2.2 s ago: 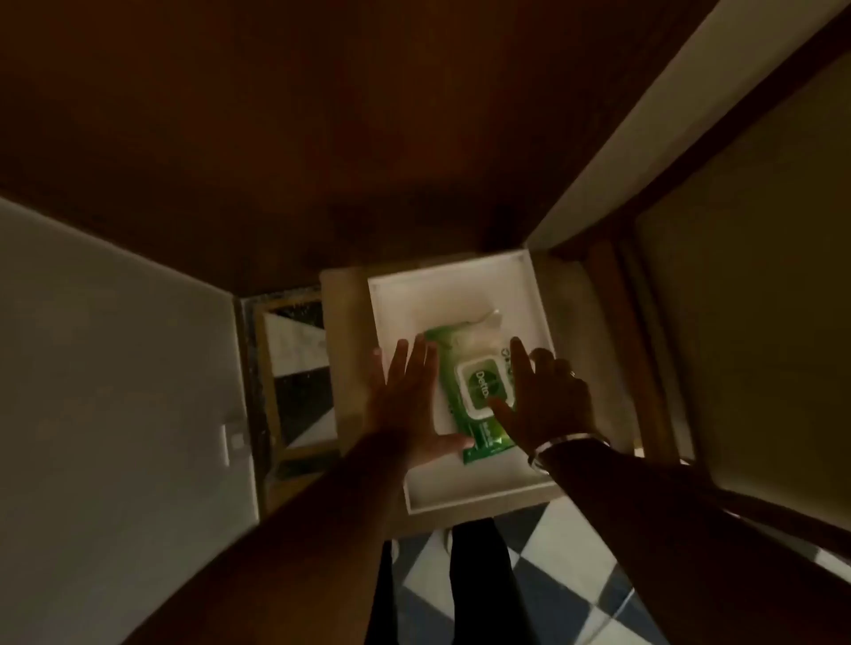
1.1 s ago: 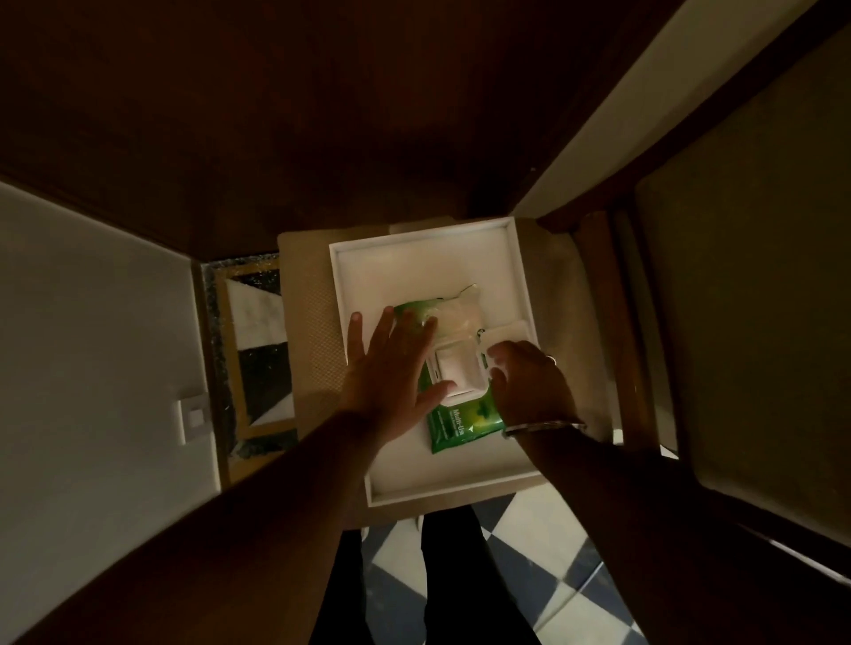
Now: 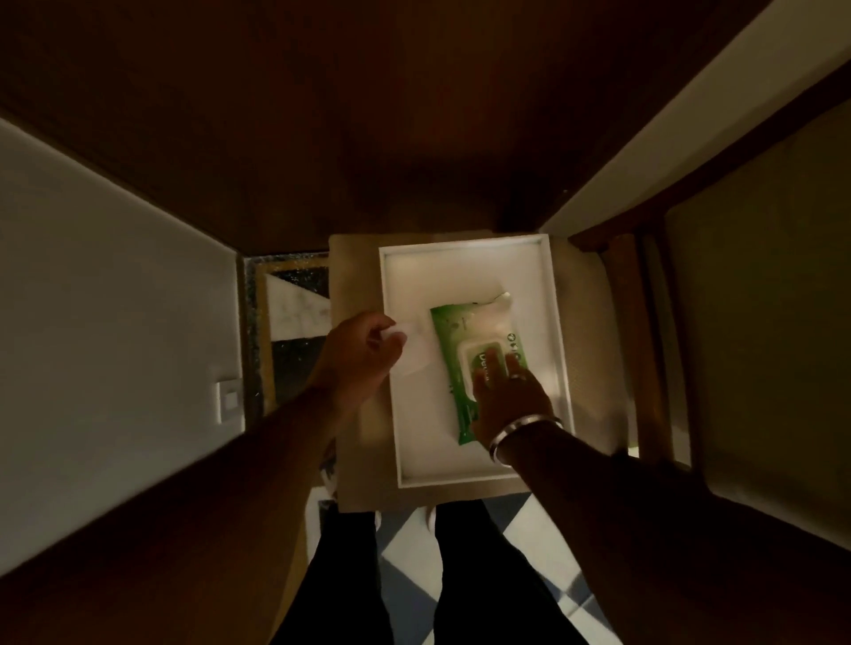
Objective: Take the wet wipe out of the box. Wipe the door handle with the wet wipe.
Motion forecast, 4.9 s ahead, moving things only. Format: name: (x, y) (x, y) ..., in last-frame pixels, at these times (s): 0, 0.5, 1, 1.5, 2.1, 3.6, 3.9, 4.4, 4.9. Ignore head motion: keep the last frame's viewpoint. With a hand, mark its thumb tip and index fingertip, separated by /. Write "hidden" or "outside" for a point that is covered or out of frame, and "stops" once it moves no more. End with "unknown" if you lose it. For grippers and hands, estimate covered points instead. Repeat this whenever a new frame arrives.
white wet wipe: (411, 346) (188, 203) hidden hidden hidden hidden hidden hidden hidden
green wet wipe pack with flip lid: (480, 366) (532, 467) (532, 467) hidden hidden hidden hidden hidden hidden
left hand: (404, 334)/(400, 337) (116, 178)/(145, 157) unknown
right hand: (474, 409)/(479, 359) (230, 224)/(218, 155) unknown

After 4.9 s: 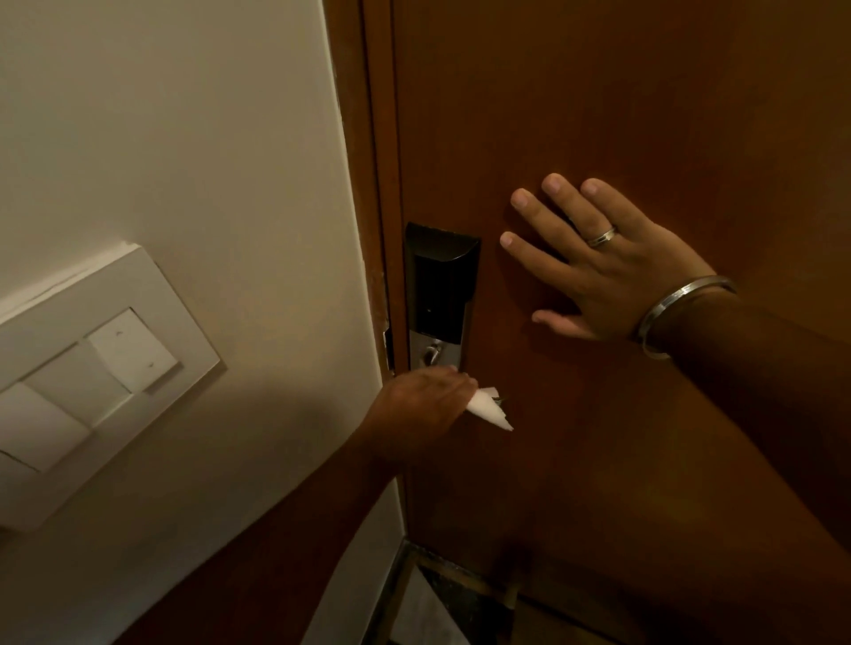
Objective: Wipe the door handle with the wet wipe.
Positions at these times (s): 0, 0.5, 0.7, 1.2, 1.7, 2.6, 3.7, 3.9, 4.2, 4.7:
white wet wipe: (487, 407) (525, 404) (472, 398) (486, 403) (462, 400) (447, 384) (480, 419) (507, 420) (477, 412) (460, 402)
left hand: (442, 425)/(455, 387) (489, 440)/(489, 403) (432, 424)/(441, 389) (464, 408)/(460, 389) (447, 417)/(456, 381) (432, 359)/(428, 349) (465, 411)/(481, 388) (491, 418)/(501, 394) (469, 414)/(483, 384) (455, 404)/(462, 375)

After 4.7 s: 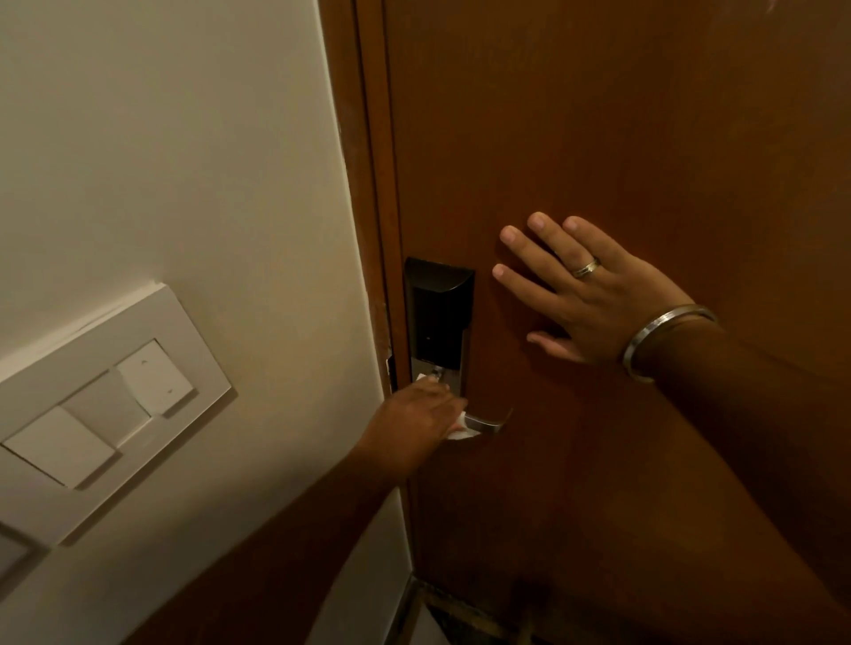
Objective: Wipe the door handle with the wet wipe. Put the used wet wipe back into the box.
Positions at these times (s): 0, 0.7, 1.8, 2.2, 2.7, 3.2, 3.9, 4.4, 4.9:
white wet wipe: (460, 427) (440, 422) (442, 385) (480, 430) (506, 433) (447, 391) (660, 566) outside outside
left hand: (456, 429)/(463, 400) (441, 415)/(441, 380) (429, 420)/(447, 397) (472, 437)/(480, 411) (510, 434)/(504, 428) (458, 419)/(455, 407) (693, 515)/(684, 530) (755, 567)/(723, 569) outside
right hand: (530, 320)/(502, 247) (532, 320)/(501, 246) (531, 320)/(501, 245) (531, 320)/(500, 246) (532, 321)/(503, 247) (537, 323)/(510, 257) (686, 542)/(670, 547) (800, 635)/outside outside

